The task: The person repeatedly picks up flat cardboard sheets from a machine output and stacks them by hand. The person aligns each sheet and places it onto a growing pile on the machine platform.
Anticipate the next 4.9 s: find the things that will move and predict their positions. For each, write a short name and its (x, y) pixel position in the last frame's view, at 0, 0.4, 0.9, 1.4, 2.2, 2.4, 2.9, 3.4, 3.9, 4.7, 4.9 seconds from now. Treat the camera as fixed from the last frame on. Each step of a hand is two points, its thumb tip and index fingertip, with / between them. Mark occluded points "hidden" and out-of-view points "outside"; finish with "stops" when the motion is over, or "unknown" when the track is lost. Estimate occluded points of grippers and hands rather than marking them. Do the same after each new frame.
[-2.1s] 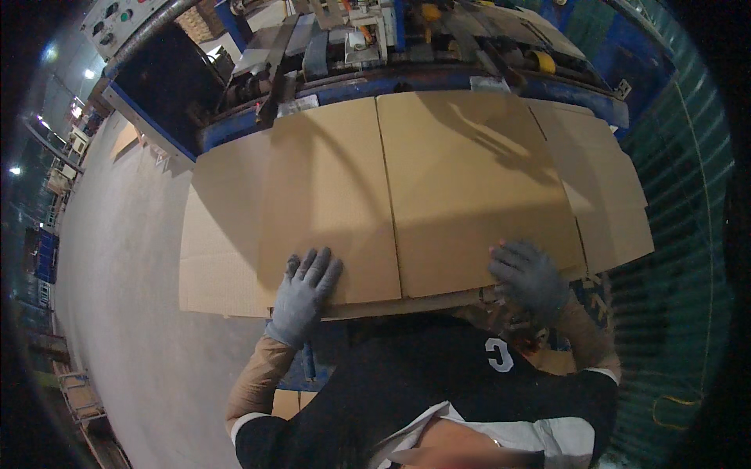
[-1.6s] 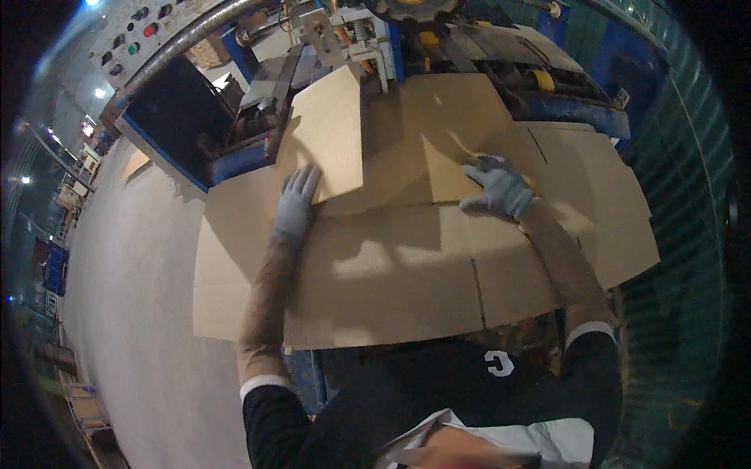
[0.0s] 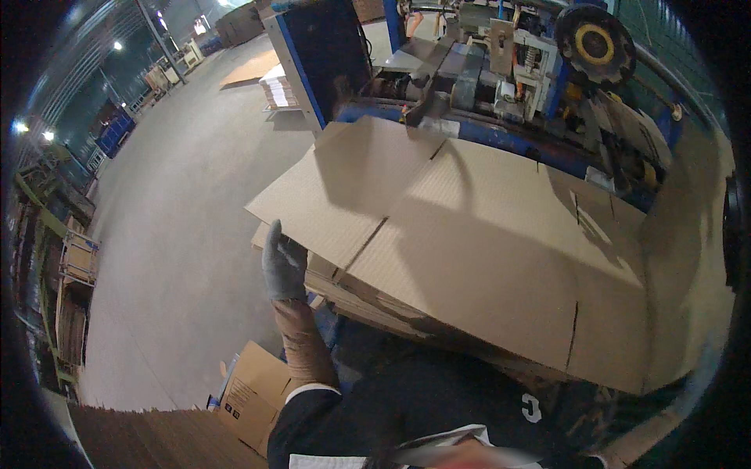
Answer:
brown slotted cardboard sheet: (481, 240) (515, 252) (512, 231) (527, 151) hidden hidden hidden hidden hidden hidden hidden
brown slotted cardboard sheet: hidden hidden hidden (497, 247) (514, 243) (521, 243) (510, 252) (518, 210) (522, 136) hidden hidden
brown slotted cardboard sheet: hidden hidden hidden hidden hidden hidden hidden (485, 307) (485, 307) (497, 232) (531, 235)
left hand: (274, 225)/(282, 213) (374, 268)/(376, 231) (411, 276)/(437, 256) (447, 149)/(449, 122) (248, 219)/(243, 215) (245, 216)/(242, 213) (364, 271)/(373, 246) (393, 236)/(415, 210) (425, 159)/(412, 127) (253, 221)/(240, 222) (247, 203)/(250, 197)
right hand: (701, 325)/(712, 316) (557, 361)/(556, 345) (542, 344)/(559, 308) (554, 210)/(571, 189) (647, 341)/(657, 337) (683, 331)/(688, 323) (551, 363)/(552, 347) (553, 308)/(570, 276) (560, 214)/(573, 194) (674, 352)/(673, 339) (684, 329)/(690, 320)

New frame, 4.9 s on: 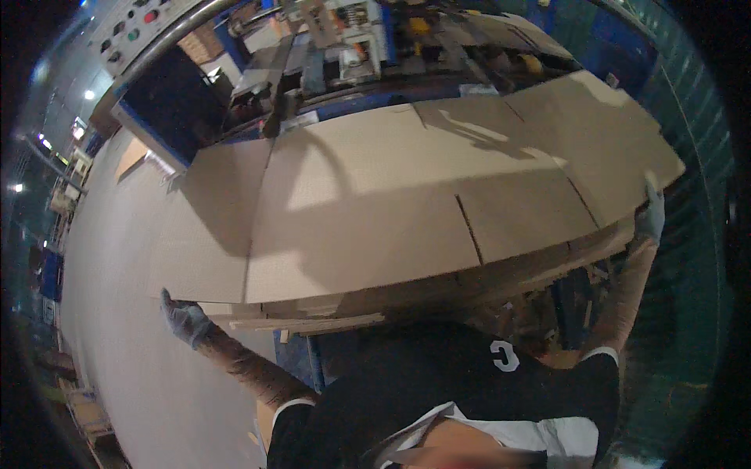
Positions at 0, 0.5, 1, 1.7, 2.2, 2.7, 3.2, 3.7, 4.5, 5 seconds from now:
brown slotted cardboard sheet: (417, 188) (419, 204) (402, 157) (375, 65) hidden hidden hidden hidden hidden hidden
brown slotted cardboard sheet: hidden hidden (412, 268) (412, 268) (405, 203) (411, 208) (408, 191) (393, 157) (377, 64) hidden
brown slotted cardboard sheet: hidden hidden hidden hidden hidden hidden hidden (412, 266) (412, 266) (417, 203)
left hand: (165, 290)/(166, 283) (314, 295)/(321, 264) (314, 242)/(317, 212) (215, 249)/(192, 272) (193, 288)/(177, 293) (209, 291)/(201, 281) (324, 281)/(335, 253) (298, 227)/(299, 195) (219, 285)/(196, 304) (202, 307)/(196, 308)
right hand: (647, 189)/(649, 177) (506, 291)/(500, 283) (489, 238)/(489, 197) (593, 197)/(610, 186) (632, 198)/(636, 192) (605, 239)/(612, 227) (482, 280)/(480, 247) (450, 237)/(452, 201) (596, 210)/(612, 198) (621, 222)/(627, 217)

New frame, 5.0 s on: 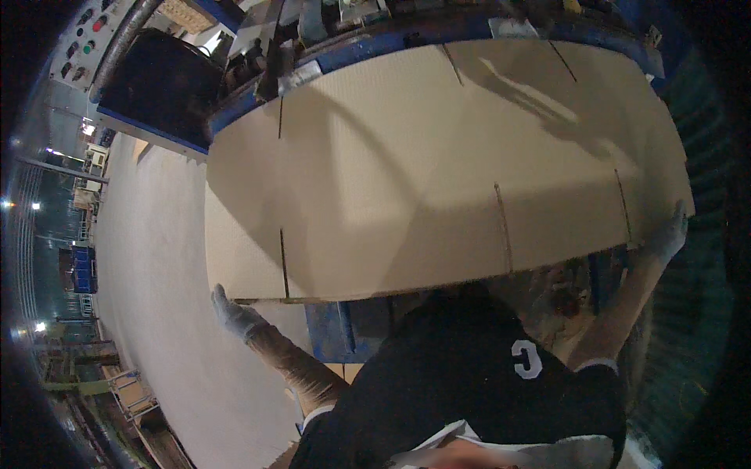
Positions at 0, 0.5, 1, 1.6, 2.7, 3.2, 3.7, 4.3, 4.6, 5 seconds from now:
brown slotted cardboard sheet: (440, 164) (460, 173) (442, 169) (423, 135) (422, 131) (429, 133) (428, 135) (424, 107) (422, 66) outside
left hand: (218, 290)/(215, 288) (203, 283)/(202, 272) (345, 278)/(360, 248) (347, 247)/(357, 215) (286, 140)/(287, 157) (282, 139)/(284, 154) (301, 157)/(277, 142) (320, 208)/(313, 178) (322, 116)/(317, 90) (220, 234)/(212, 248)
right hand: (668, 201)/(673, 196) (700, 189)/(698, 177) (559, 272)/(551, 257) (496, 172)/(495, 147) (393, 117)/(396, 119) (384, 125)/(397, 136) (529, 226)/(542, 171) (564, 195)/(571, 152) (544, 109)/(548, 85) (648, 185)/(667, 192)

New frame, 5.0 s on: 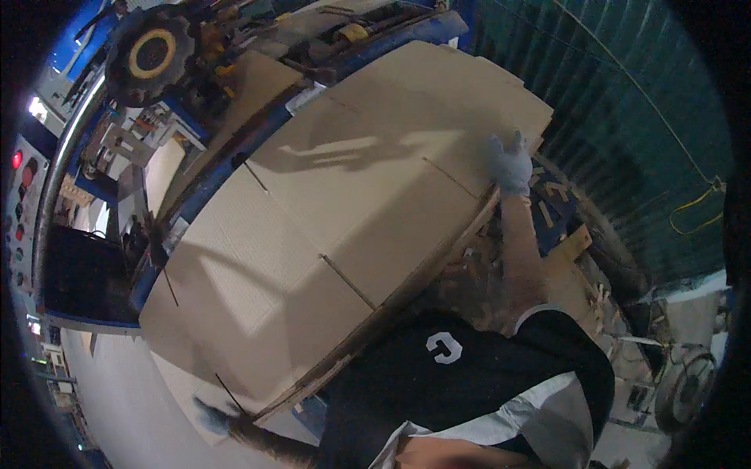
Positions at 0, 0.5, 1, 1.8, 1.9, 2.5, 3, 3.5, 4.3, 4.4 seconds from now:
brown slotted cardboard sheet: (329, 229) (313, 252) (299, 260) (297, 234) (278, 219) (228, 157) hidden hidden hidden hidden
brown slotted cardboard sheet: hidden hidden hidden hidden (340, 310) (340, 310) (323, 234) (292, 263) (282, 245) (279, 239)
left hand: (189, 388)/(190, 402) (190, 430)/(193, 428) (201, 423)/(196, 414) (265, 364)/(253, 340) (248, 348)/(232, 327) (194, 278)/(160, 271) (203, 417)/(208, 422) (202, 429)/(207, 434) (268, 365)/(262, 340) (263, 361)/(256, 337)
right hand: (488, 135)/(511, 124) (510, 122)/(519, 109) (541, 99)/(545, 77) (407, 271)/(384, 227) (383, 250)/(360, 202) (312, 174)/(309, 157) (481, 150)/(491, 131) (514, 61)/(513, 52) (407, 268)/(387, 239) (400, 260)/(381, 229)

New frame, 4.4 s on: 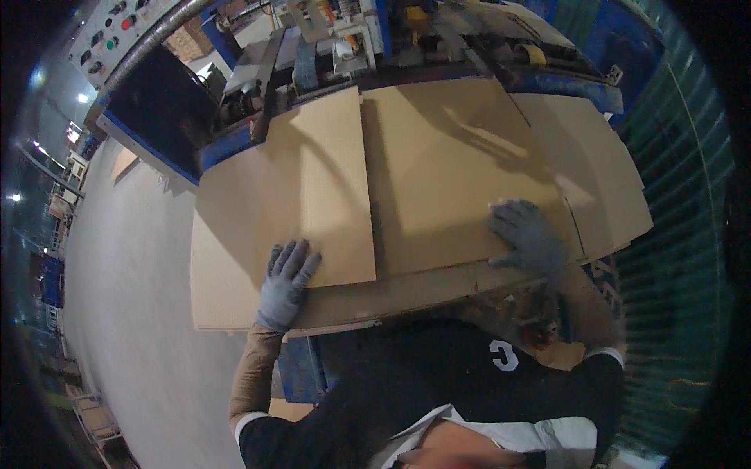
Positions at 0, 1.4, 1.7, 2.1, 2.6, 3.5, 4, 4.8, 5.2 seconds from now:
brown slotted cardboard sheet: (411, 291) (423, 198) (421, 207) (413, 197) (389, 119) hidden hidden hidden hidden
brown slotted cardboard sheet: hidden hidden hidden hidden (412, 213) (412, 213) (413, 208) (406, 212) (411, 179)
left hand: (305, 279)/(318, 252) (173, 302)/(171, 291) (232, 309)/(223, 295) (316, 297)/(329, 268) (306, 186)/(304, 159) (200, 300)/(196, 312) (188, 301)/(178, 290) (320, 313)/(333, 288) (317, 279)/(332, 254)
right hand: (494, 263)/(495, 227) (636, 194)/(639, 190) (612, 252)/(625, 235) (519, 284)/(516, 252) (489, 175)/(492, 139) (598, 216)/(607, 213) (629, 211)/(638, 206) (502, 297)/(496, 280) (510, 257)/(510, 212)

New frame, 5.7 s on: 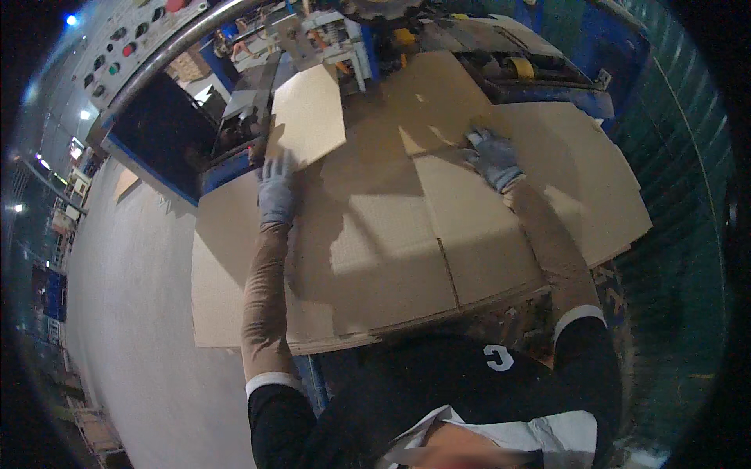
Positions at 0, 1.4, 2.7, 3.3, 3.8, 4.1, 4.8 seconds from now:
brown slotted cardboard sheet: (405, 223) (403, 235) (377, 70) hidden hidden hidden hidden
brown slotted cardboard sheet: hidden hidden (433, 217) (412, 230) (399, 208) (413, 233) (397, 201)
left hand: (294, 180)/(287, 152) (309, 333)/(308, 304) (200, 305)/(195, 312) (178, 339)/(168, 320) (128, 300)/(124, 289) (195, 326)/(188, 309) (311, 298)/(320, 271)
right hand: (460, 162)/(467, 134) (500, 317)/(499, 293) (600, 215)/(614, 213) (617, 210)/(623, 198) (637, 197)/(641, 194) (642, 240)/(650, 227) (497, 279)/(495, 240)

